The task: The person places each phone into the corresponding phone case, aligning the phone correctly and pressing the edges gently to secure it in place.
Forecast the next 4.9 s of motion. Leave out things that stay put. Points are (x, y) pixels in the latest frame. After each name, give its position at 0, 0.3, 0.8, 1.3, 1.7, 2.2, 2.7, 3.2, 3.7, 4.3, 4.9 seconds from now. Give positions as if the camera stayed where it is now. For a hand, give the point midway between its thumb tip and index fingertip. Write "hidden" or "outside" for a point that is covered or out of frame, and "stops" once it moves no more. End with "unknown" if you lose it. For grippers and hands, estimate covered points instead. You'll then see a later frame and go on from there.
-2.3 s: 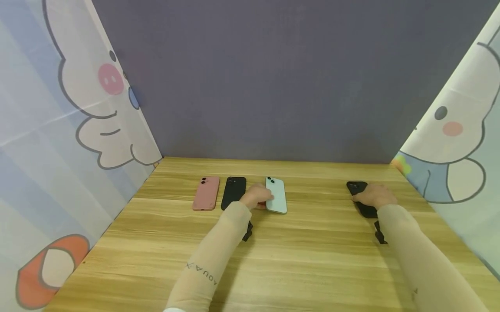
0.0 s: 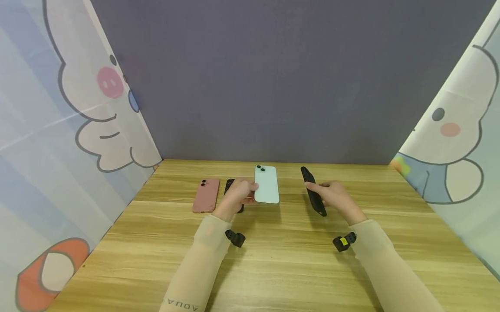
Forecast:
light blue smartphone: (266, 185) (268, 182) (271, 178) (274, 178) (275, 177) (278, 179) (279, 180) (276, 184) (274, 185) stops
black phone case: (313, 191) (310, 186) (308, 179) (297, 176) (295, 176) (294, 176) (292, 176) (287, 181) (286, 182) (284, 183) (282, 185)
left hand: (258, 188) (261, 187) (263, 184) (267, 182) (267, 181) (270, 183) (273, 184) (270, 187) stops
right hand: (312, 187) (309, 183) (307, 174) (297, 172) (294, 172) (292, 171) (292, 172) (288, 175) (286, 176) (282, 179) (283, 181)

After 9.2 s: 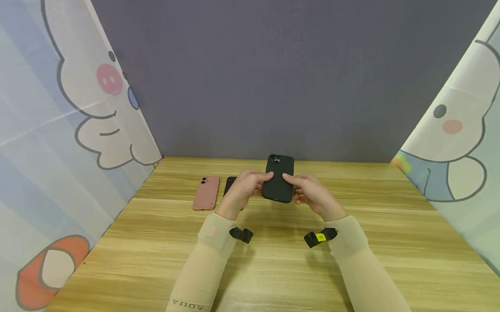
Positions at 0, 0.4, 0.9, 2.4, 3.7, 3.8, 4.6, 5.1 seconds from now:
left hand: (274, 178) (273, 178) (275, 178) (282, 187) (279, 183) (278, 181) (275, 175) (269, 173)
right hand: (284, 182) (284, 184) (284, 184) (302, 171) (299, 173) (295, 175) (284, 185) (282, 186)

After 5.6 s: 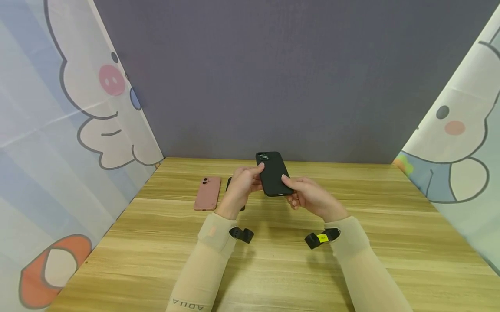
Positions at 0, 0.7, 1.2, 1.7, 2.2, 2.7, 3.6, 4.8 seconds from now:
left hand: (267, 169) (258, 166) (254, 165) (250, 164) (249, 164) (253, 167) stops
right hand: (282, 186) (288, 196) (288, 190) (288, 182) (287, 185) (296, 177) stops

